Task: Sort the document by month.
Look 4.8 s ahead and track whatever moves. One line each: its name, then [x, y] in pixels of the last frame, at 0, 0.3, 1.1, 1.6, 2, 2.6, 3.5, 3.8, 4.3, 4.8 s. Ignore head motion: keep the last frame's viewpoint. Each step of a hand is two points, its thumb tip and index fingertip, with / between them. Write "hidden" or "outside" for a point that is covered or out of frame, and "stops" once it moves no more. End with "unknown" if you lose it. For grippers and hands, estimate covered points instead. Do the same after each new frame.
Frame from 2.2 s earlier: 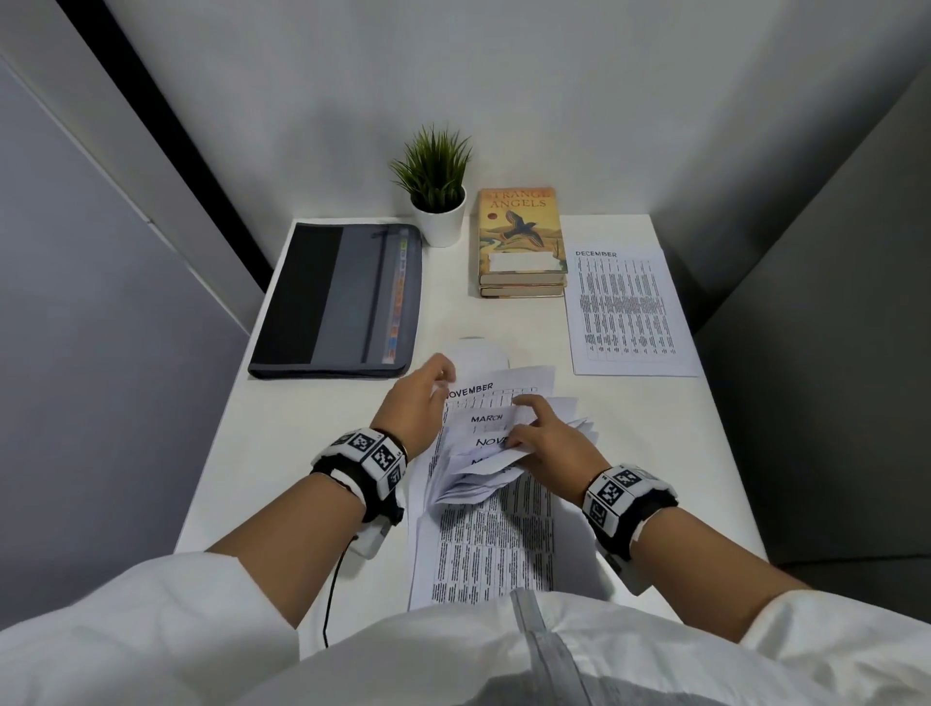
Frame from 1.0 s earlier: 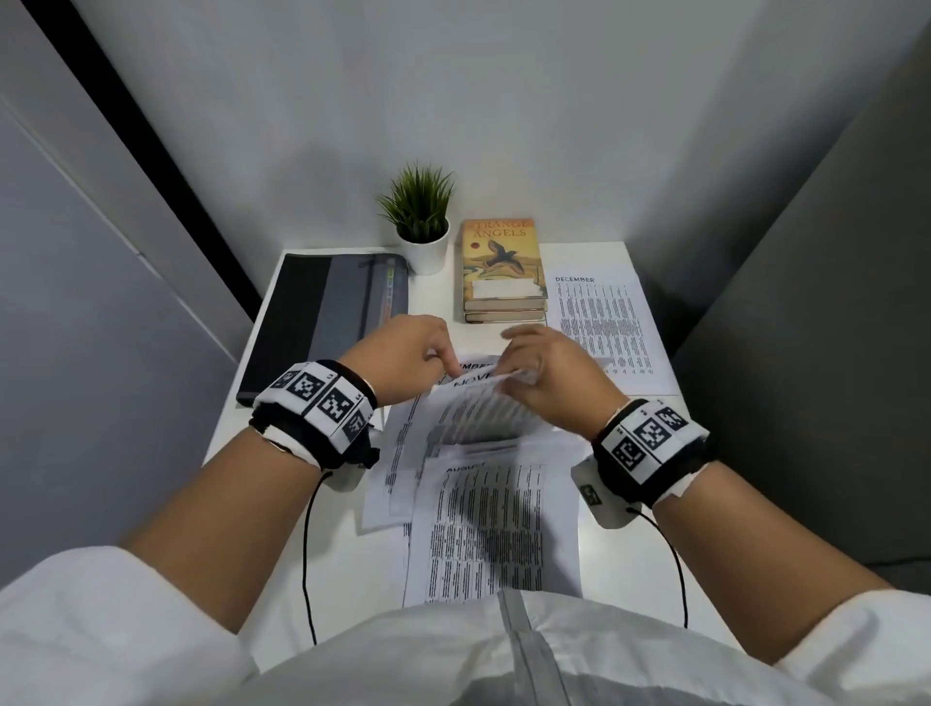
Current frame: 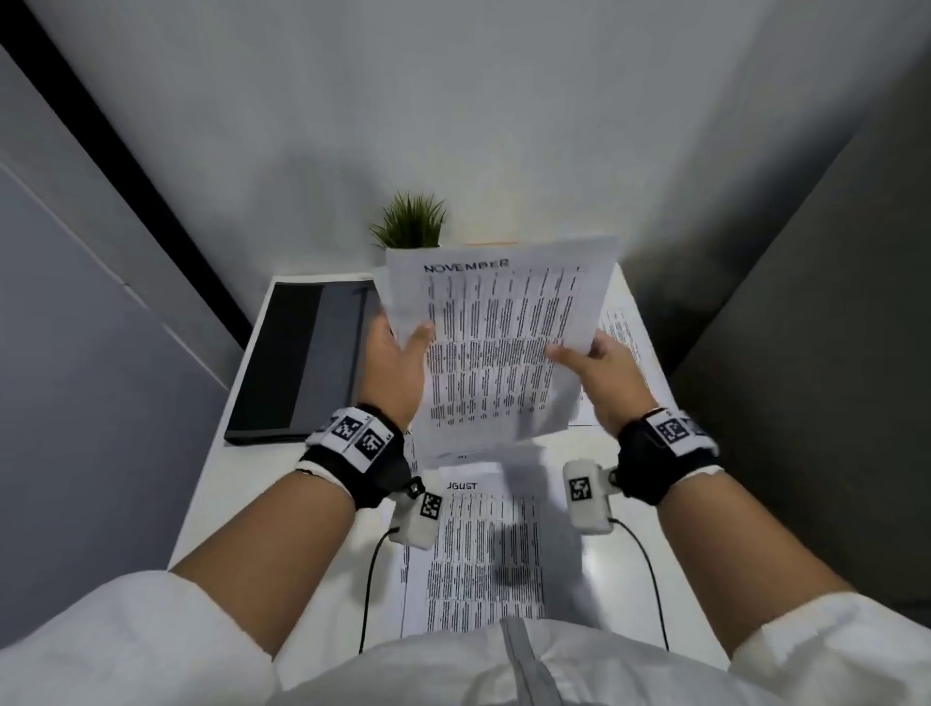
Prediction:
November printed sheets: [495, 346] [513, 342] [498, 355] [468, 321] [615, 378] [611, 359] [607, 366] stops
left hand: [428, 321]/[421, 308] [452, 347]/[427, 335] [434, 376]/[435, 369] [410, 347]/[405, 341] [444, 487]/[458, 452] [433, 486]/[450, 452] [439, 464]/[441, 468] [429, 479]/[434, 471] [440, 479]/[443, 480] [433, 481]/[426, 486]
right hand: [545, 349]/[559, 331] [547, 363]/[545, 343] [540, 397]/[536, 386] [515, 419]/[517, 433] [628, 456]/[621, 469] [623, 420]/[625, 422] [495, 487]/[490, 485] [498, 499]/[495, 482] [494, 486]/[500, 504] [499, 484]/[493, 482]

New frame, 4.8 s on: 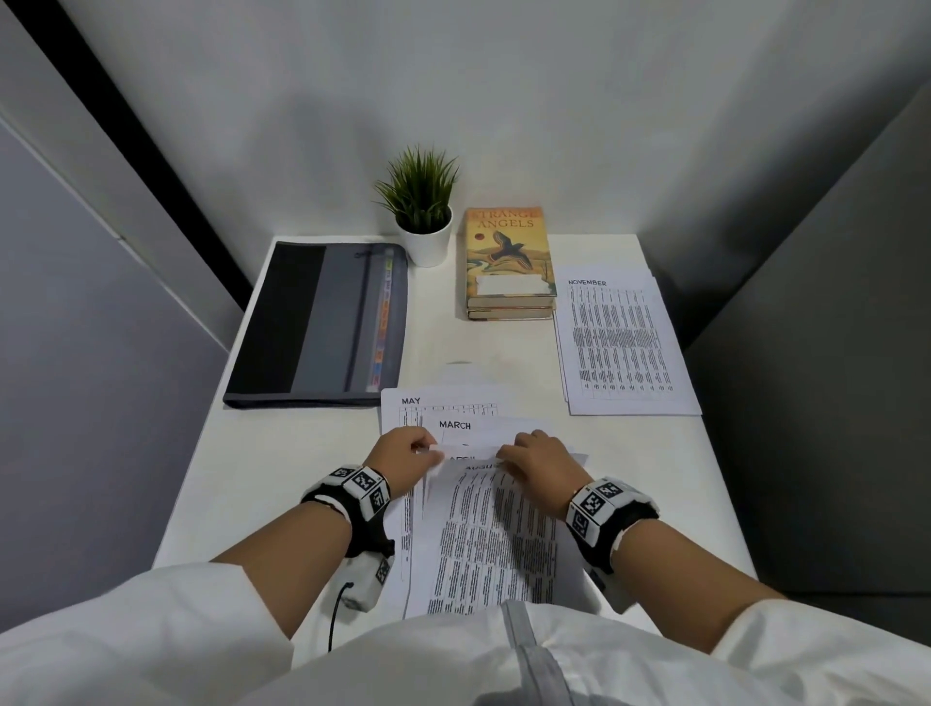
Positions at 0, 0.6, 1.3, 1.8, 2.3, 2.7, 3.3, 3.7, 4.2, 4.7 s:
left hand: [437, 453]/[430, 457] [443, 459]/[436, 467] [445, 467]/[445, 469] [440, 459]/[430, 445] [450, 446]/[441, 456] [449, 464]/[442, 468] [433, 462]/[427, 469] [457, 478]/[456, 480] [439, 466]/[430, 464] [453, 440]/[448, 431]
right hand: [505, 458]/[498, 456] [502, 475]/[493, 472] [503, 466]/[499, 440] [508, 466]/[501, 466] [502, 469]/[513, 491] [502, 463]/[490, 459] [495, 483]/[492, 478] [493, 491]/[497, 489] [493, 503]/[501, 501] [502, 494]/[501, 495]

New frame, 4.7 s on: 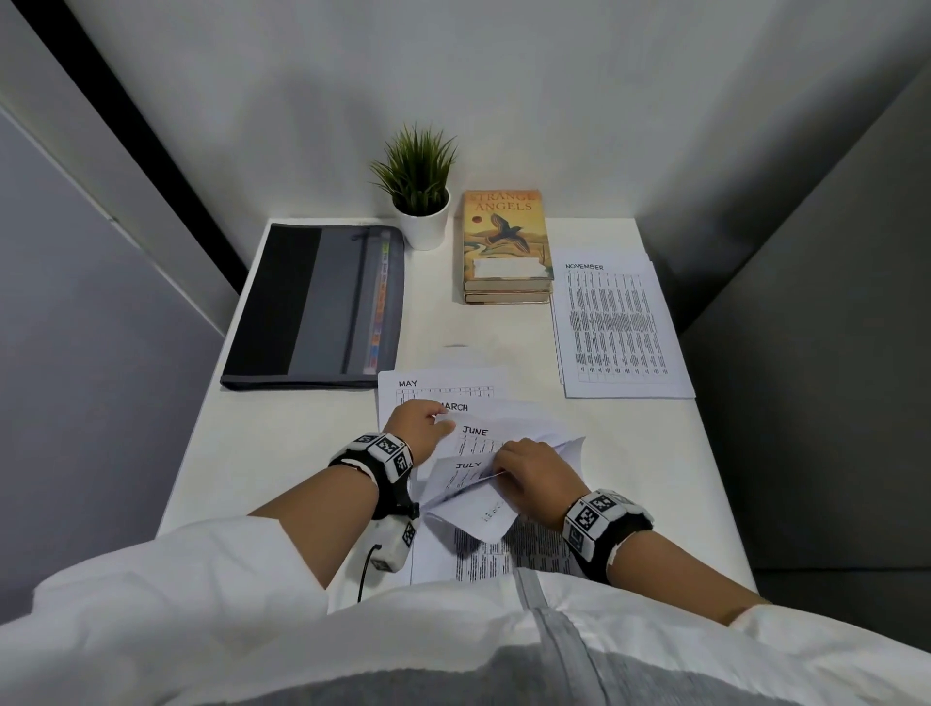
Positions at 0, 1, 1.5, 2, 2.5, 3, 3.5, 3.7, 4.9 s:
left hand: [450, 421]/[445, 412] [451, 432]/[429, 446] [452, 427]/[435, 415] [440, 454]/[437, 462] [450, 449]/[440, 459] [438, 444]/[418, 458] [438, 440]/[428, 456] [447, 447]/[440, 451] [439, 440]/[436, 453]
right hand: [498, 473]/[497, 474] [506, 484]/[499, 479] [501, 490]/[497, 483] [495, 491]/[494, 483] [504, 502]/[500, 494] [500, 499]/[490, 492] stops

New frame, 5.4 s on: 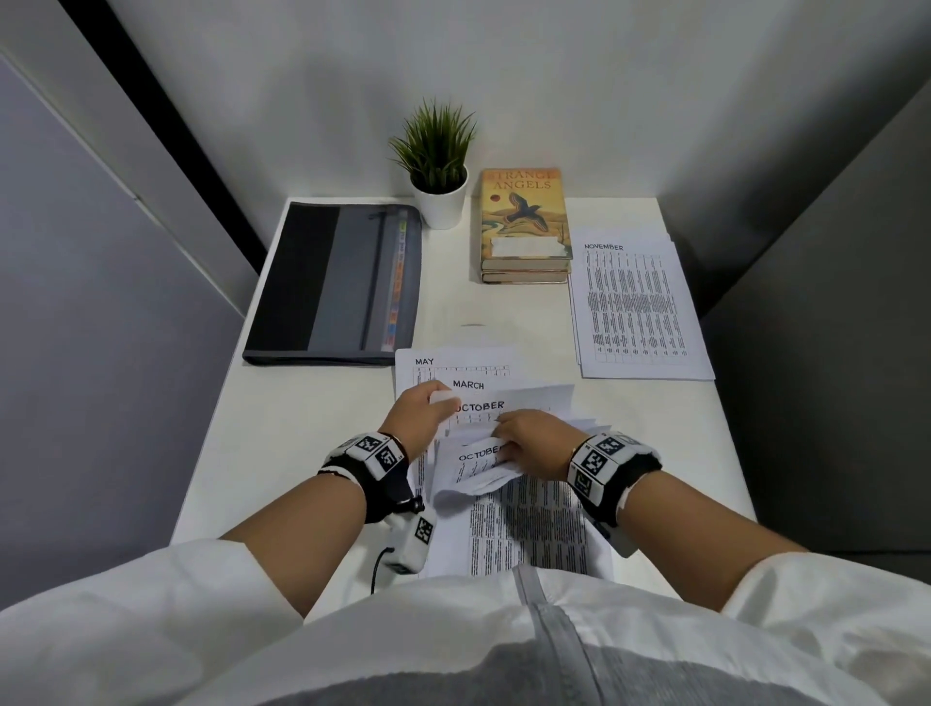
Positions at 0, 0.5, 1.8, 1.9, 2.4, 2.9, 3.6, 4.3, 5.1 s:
stack of mixed month sheets: [506, 495] [512, 504] [505, 474] stops
left hand: [457, 399]/[453, 405] [476, 412]/[469, 407] [462, 420]/[456, 421] [465, 424]/[458, 420] [464, 411]/[444, 430] [463, 416]/[441, 427] [475, 425]/[458, 433] [466, 410]/[450, 425] [471, 421]/[460, 426]
right hand: [500, 456]/[505, 456] [512, 442]/[508, 433] [514, 451]/[511, 435] [513, 451]/[513, 437] [513, 450]/[515, 435] [517, 453]/[514, 433] [518, 455]/[518, 443] [517, 453]/[521, 443] [519, 455]/[518, 436]

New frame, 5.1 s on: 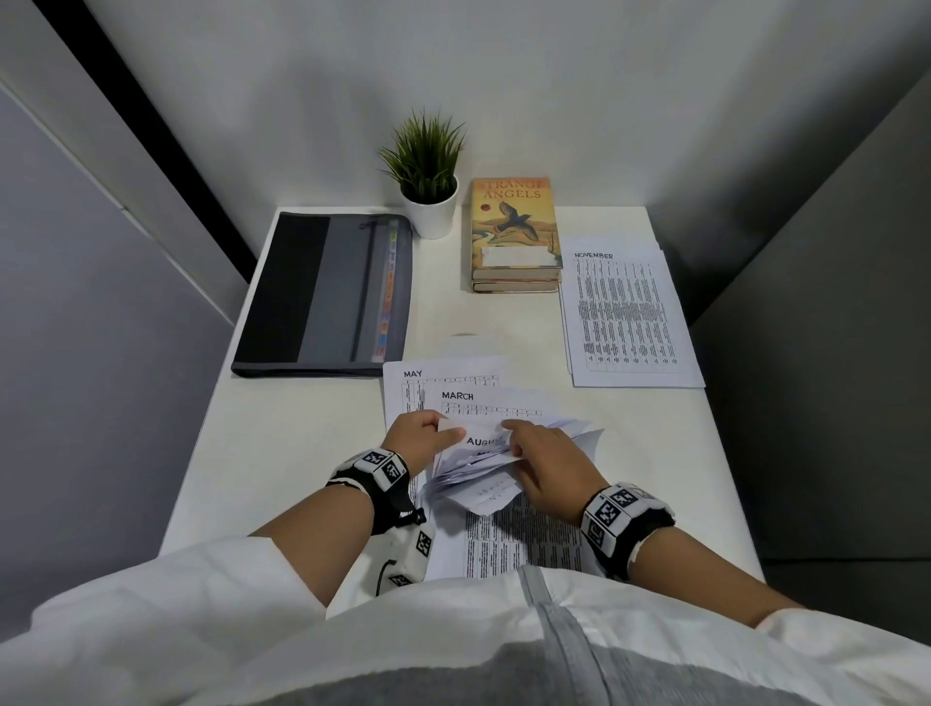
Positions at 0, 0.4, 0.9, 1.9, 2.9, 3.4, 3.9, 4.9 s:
October printed sheets: hidden hidden hidden [479, 433] [478, 433] [474, 441] [489, 359] [531, 306]
left hand: [462, 432]/[451, 437] [453, 422]/[447, 435] [452, 424]/[437, 409] [461, 430]/[444, 440] [461, 401]/[455, 411] [460, 393]/[456, 402] [469, 321]/[464, 311] [463, 321]/[458, 312]
right hand: [511, 467]/[510, 447] [515, 473]/[516, 456] [512, 472]/[514, 459] [510, 464]/[508, 447] [502, 434]/[500, 434] [500, 409]/[505, 412] [508, 298]/[513, 306] [552, 340]/[549, 324]

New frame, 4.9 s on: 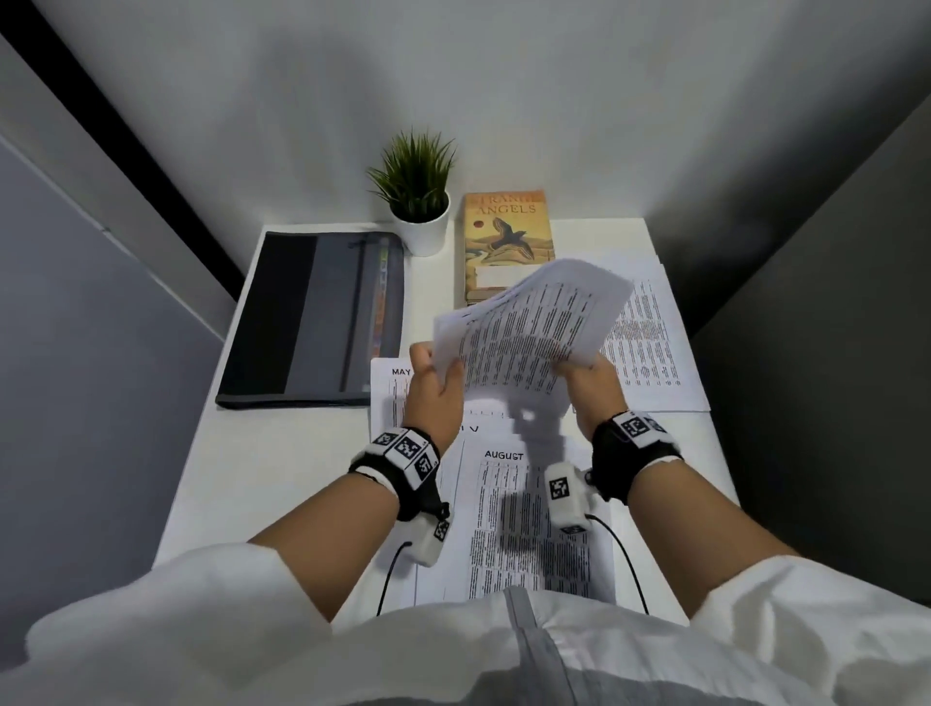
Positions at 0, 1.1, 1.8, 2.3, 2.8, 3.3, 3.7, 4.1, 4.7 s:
October printed sheets: [527, 338] [655, 344] [633, 344] stops
left hand: [456, 354]/[450, 345] [461, 488]/[474, 431] [463, 480]/[464, 449] [457, 433]/[458, 435] [460, 464]/[453, 460] [469, 447]/[454, 456] [465, 467]/[463, 478] [436, 452]/[421, 435] [461, 466]/[452, 467]
right hand: [550, 368]/[547, 352] [655, 419]/[655, 418] [596, 401]/[600, 413] [502, 455]/[508, 474] [504, 472]/[502, 473] [504, 461]/[513, 485] [511, 457]/[490, 444] [504, 457]/[510, 485] [504, 462]/[489, 451]

